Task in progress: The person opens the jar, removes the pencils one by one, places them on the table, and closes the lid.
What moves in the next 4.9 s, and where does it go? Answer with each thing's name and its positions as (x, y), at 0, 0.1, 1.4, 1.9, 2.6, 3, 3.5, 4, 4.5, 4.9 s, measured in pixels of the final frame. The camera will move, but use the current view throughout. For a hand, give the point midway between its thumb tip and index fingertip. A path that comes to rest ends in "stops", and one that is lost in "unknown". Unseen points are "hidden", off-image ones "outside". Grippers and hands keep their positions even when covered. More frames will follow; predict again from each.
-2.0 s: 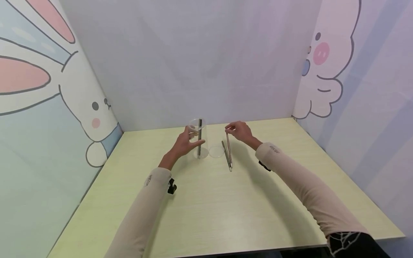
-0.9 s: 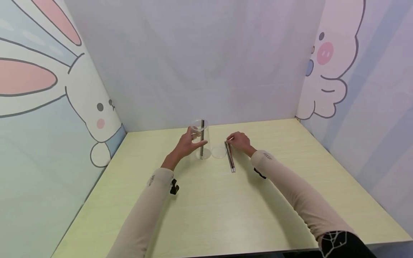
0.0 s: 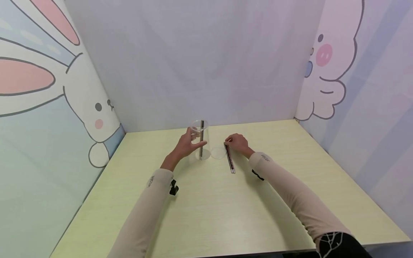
right hand: (226, 143) (226, 143) (216, 119) (208, 117) (202, 121) (200, 122) (197, 124) stops

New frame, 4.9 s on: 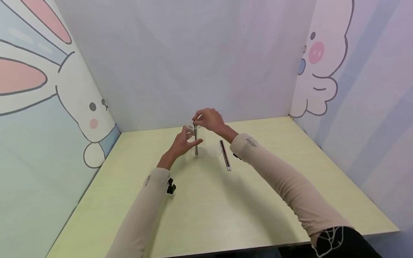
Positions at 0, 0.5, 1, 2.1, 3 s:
dark blue pencil: (196, 138) (196, 139) (196, 135) (200, 121) (201, 109)
right hand: (192, 122) (193, 121) (193, 117) (196, 99) (199, 85)

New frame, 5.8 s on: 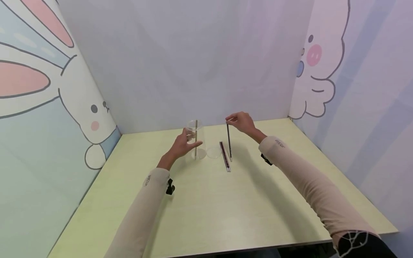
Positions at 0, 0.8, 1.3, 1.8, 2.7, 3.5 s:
dark blue pencil: (229, 141) (228, 150) (228, 154) stops
right hand: (227, 121) (225, 130) (224, 135) (224, 140) (223, 141) (224, 135)

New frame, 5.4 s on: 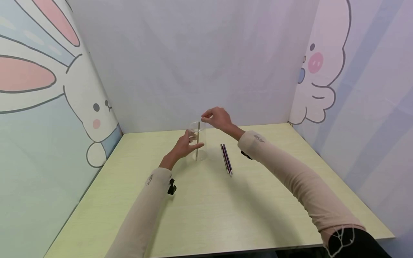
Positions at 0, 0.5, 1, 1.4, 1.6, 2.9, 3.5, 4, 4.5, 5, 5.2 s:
tan wooden pencil: (198, 140) (197, 141) (197, 143) (196, 142) (196, 142) (196, 142) (196, 142) (197, 137) (198, 131) (199, 121) (199, 118)
right hand: (201, 118) (198, 122) (195, 125) (194, 125) (194, 124) (194, 125) (192, 123) (192, 117) (193, 108) (195, 97) (196, 94)

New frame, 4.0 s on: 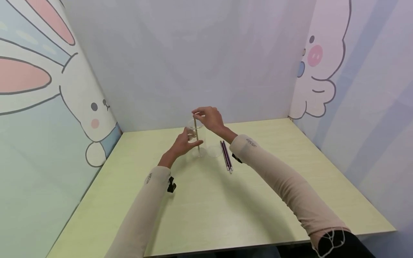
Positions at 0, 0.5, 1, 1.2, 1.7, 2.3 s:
tan wooden pencil: (197, 134) (198, 127) (198, 118) (198, 115) (199, 107) (203, 100)
right hand: (192, 114) (192, 105) (194, 93) (194, 90) (196, 81) (201, 73)

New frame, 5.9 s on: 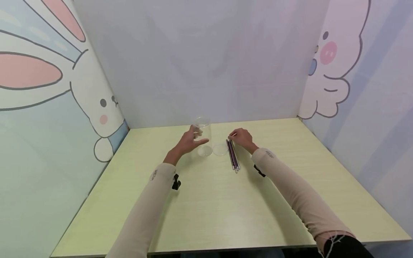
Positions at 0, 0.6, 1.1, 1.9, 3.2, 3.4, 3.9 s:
right hand: (230, 137) (231, 139) (231, 139) (232, 139) (217, 150) (217, 150) (217, 146)

